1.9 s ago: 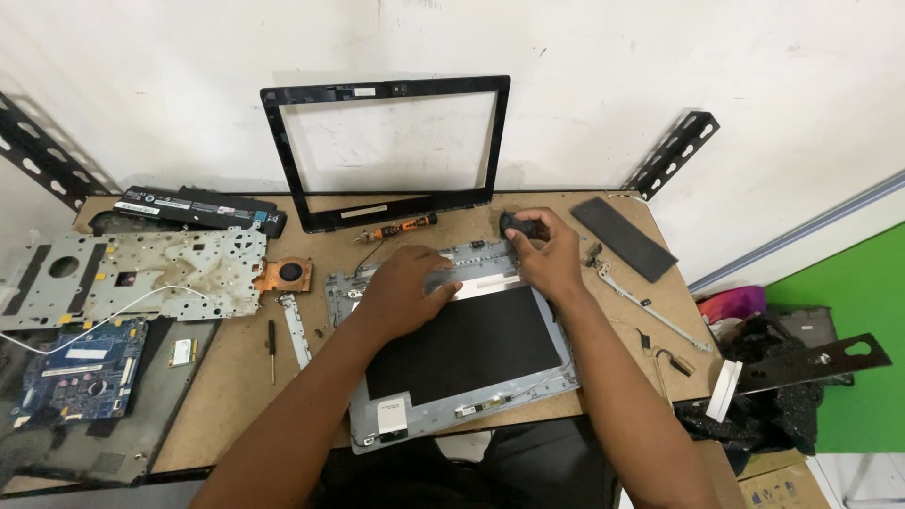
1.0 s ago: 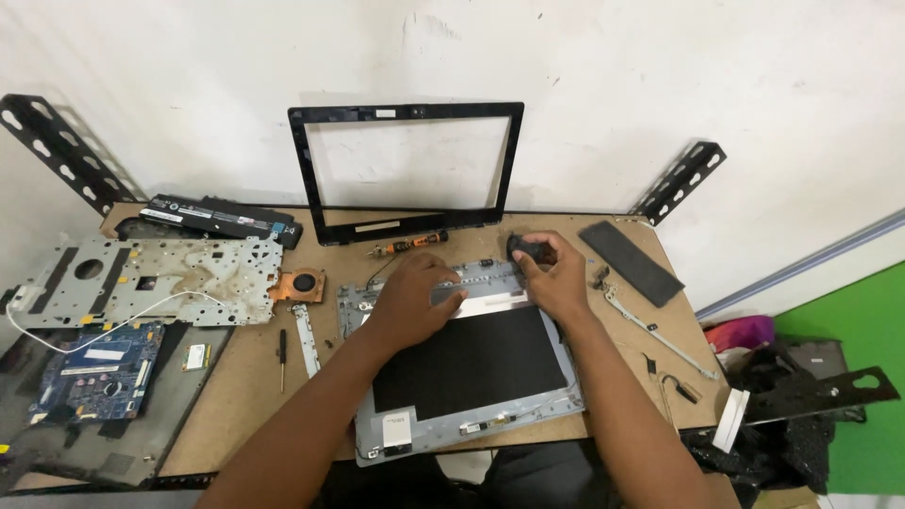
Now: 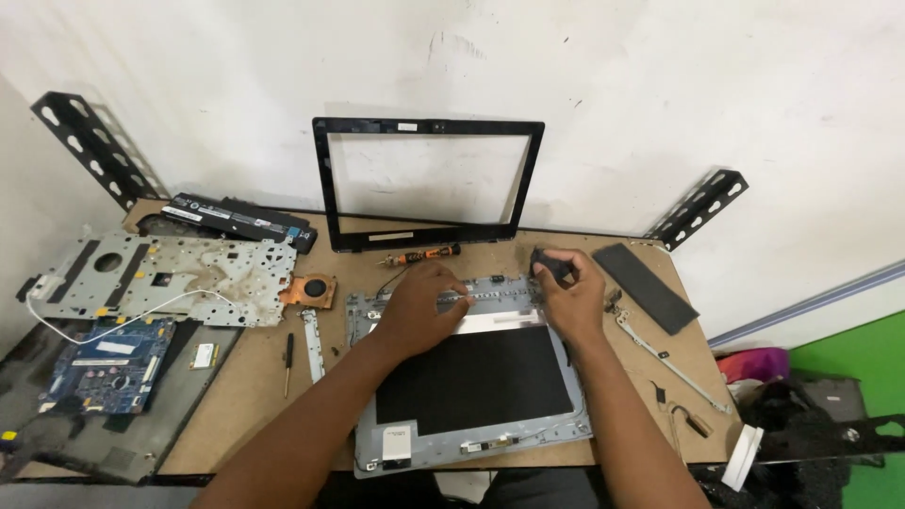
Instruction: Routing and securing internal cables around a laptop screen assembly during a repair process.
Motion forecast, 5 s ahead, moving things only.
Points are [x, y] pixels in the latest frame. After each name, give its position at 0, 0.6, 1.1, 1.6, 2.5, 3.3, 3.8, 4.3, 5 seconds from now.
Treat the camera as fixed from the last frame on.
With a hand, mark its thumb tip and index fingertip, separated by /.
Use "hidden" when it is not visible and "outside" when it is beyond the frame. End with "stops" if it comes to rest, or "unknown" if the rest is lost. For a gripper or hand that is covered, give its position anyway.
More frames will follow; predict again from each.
small black rounded block: [552, 264] [550, 267] [543, 269] [537, 272] [467, 275] [477, 250] [455, 277] [417, 263] hidden
left hand: [470, 299]/[465, 295] [470, 298]/[466, 296] [469, 301]/[466, 296] [466, 292]/[464, 289] [404, 243]/[402, 256] [412, 248]/[419, 250] [464, 284]/[453, 256] [429, 270]/[420, 256] [489, 267]/[495, 263]
right hand: [539, 268]/[547, 255] [536, 269]/[545, 258] [534, 270]/[541, 258] [529, 275]/[534, 258] [459, 281]/[451, 263] [473, 259]/[466, 236] [451, 282]/[449, 258] [498, 283]/[502, 252] [554, 268]/[554, 255]

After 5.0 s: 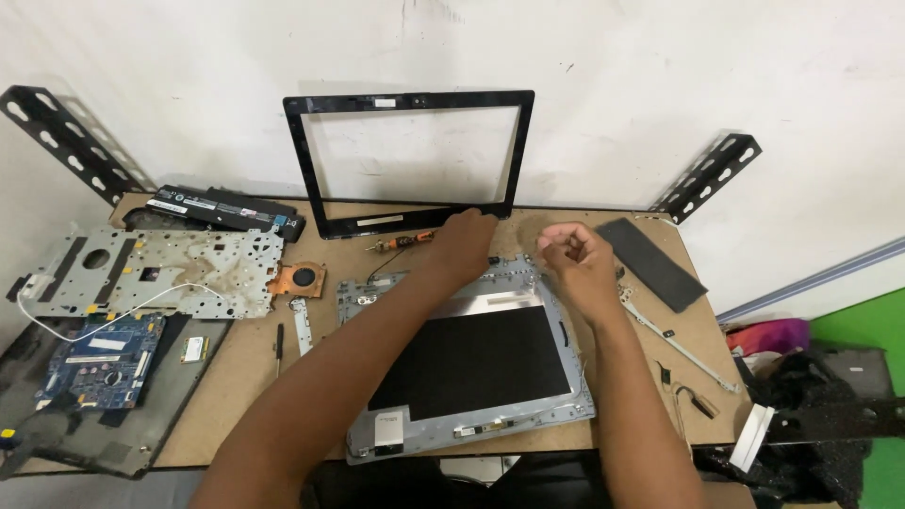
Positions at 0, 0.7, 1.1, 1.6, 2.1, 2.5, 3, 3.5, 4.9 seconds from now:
small black rounded block: hidden hidden hidden hidden hidden [586, 252] [583, 270] [602, 271] [582, 241]
left hand: [480, 247]/[486, 242] [525, 226]/[525, 234] [520, 220]/[520, 230] [545, 215]/[545, 224] [560, 242]/[562, 250] [580, 244]/[580, 244] [579, 273]/[573, 274] [596, 273]/[587, 274] [581, 234]/[572, 239]
right hand: [544, 245]/[545, 232] [556, 240]/[556, 229] [583, 230]/[588, 217] [592, 232]/[597, 216] [601, 233]/[615, 214] [641, 233]/[669, 221] [640, 232]/[668, 224] [648, 233]/[674, 224] [632, 230]/[656, 222]

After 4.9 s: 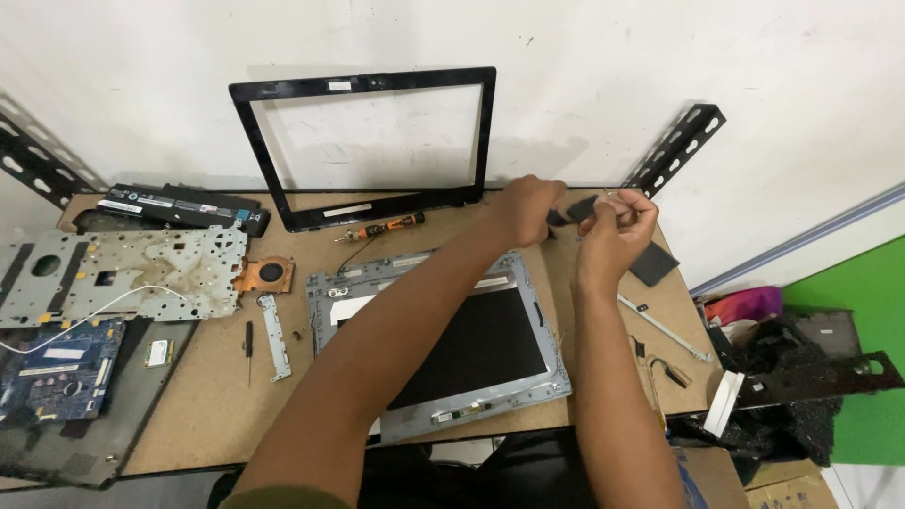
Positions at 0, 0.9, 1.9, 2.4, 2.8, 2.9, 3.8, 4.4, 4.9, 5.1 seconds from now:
small black rounded block: [554, 219] [555, 232] [554, 202] [547, 192] [548, 200] [550, 199] [545, 211] [551, 205] [549, 210] [536, 208]
left hand: [553, 212]/[545, 218] [547, 225]/[542, 235] [541, 197]/[547, 208] [532, 196]/[549, 183] [542, 205]/[555, 190] [546, 208]/[556, 190] [503, 201]/[505, 207] [457, 218]/[469, 213] [415, 272]/[421, 262] [412, 274]/[417, 266]
right hand: [601, 205]/[624, 196] [598, 207]/[616, 198] [568, 204]/[587, 182] [542, 202]/[550, 183] [550, 208]/[554, 180] [553, 209]/[560, 178] [557, 214]/[540, 200] [561, 212]/[550, 197] [545, 213]/[551, 198] [531, 212]/[539, 198]

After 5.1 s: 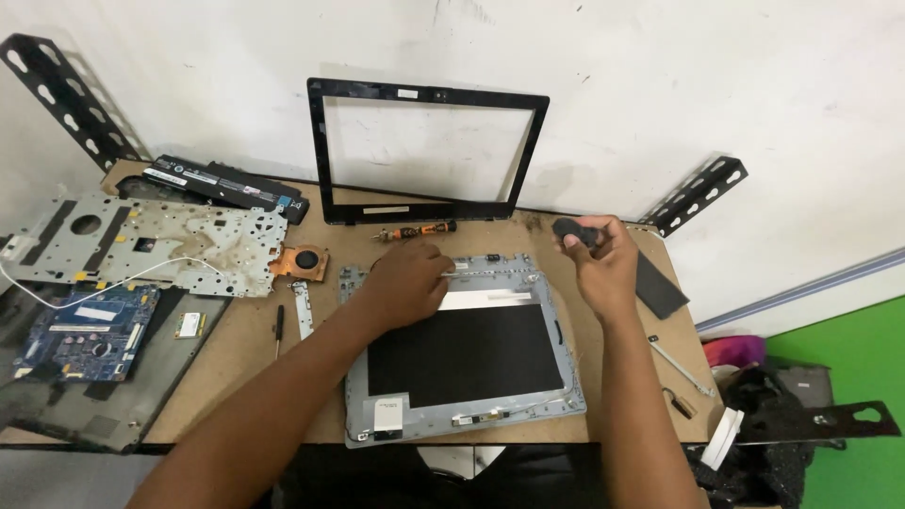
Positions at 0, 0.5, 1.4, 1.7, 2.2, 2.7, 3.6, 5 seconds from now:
small black rounded block: [574, 232] [547, 284] [552, 270] [539, 275] [554, 272] [549, 280] [547, 285] [541, 279]
right hand: [568, 235]/[577, 222] [540, 298]/[537, 281] [542, 271]/[549, 256] [531, 274]/[537, 259] [543, 275]/[546, 262] [543, 277]/[542, 267] [544, 289]/[549, 275] [537, 283]/[542, 274]

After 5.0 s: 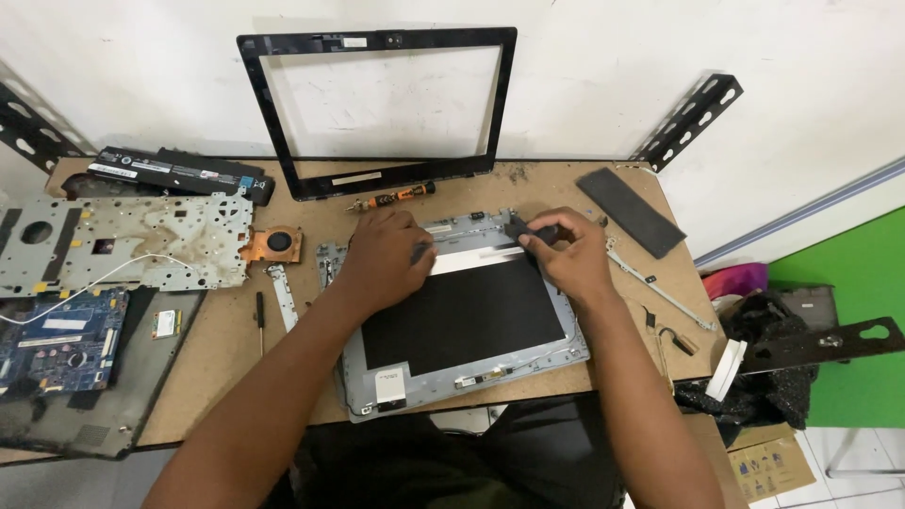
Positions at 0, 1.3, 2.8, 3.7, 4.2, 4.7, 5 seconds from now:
small black rounded block: [527, 230] [525, 241] [481, 241] [484, 243] [459, 244] [463, 252] [472, 251]
left hand: [433, 251]/[428, 244] [436, 250]/[427, 245] [429, 248]/[428, 249] [455, 254]/[458, 231] [467, 254]/[464, 233] [456, 249]/[463, 233] [465, 251]/[471, 229]
right hand: [524, 235]/[528, 225] [521, 250]/[517, 228] [478, 250]/[475, 233] [469, 254]/[474, 234] [465, 259]/[452, 219] [469, 263]/[449, 228] [476, 260]/[461, 240]

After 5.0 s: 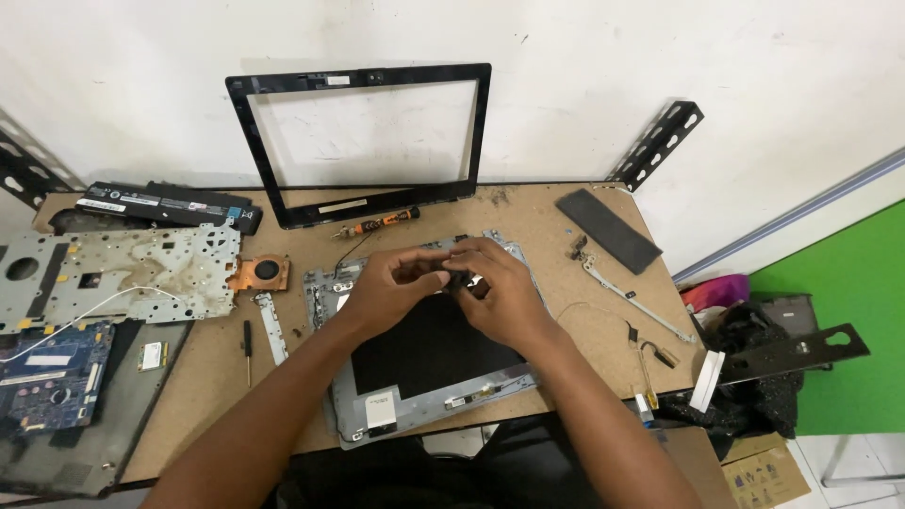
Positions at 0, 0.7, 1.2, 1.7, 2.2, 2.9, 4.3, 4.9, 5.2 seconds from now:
small black rounded block: [455, 276] [456, 276] [453, 271] [437, 268] [434, 260] [501, 245] [506, 256] [503, 244] [512, 244]
left hand: [448, 276]/[454, 254] [452, 281]/[446, 257] [452, 282]/[443, 257] [439, 268]/[431, 245] [443, 261]/[429, 249] [432, 264]/[434, 256] [431, 270]/[435, 267] [431, 269]/[433, 268] [416, 264]/[418, 260]
right hand: [460, 284]/[444, 266] [459, 281]/[442, 270] [461, 275]/[438, 268] [428, 286]/[424, 254] [432, 276]/[425, 258] [499, 248]/[495, 227] [502, 256]/[489, 241] [503, 248]/[487, 234] [512, 248]/[494, 235]

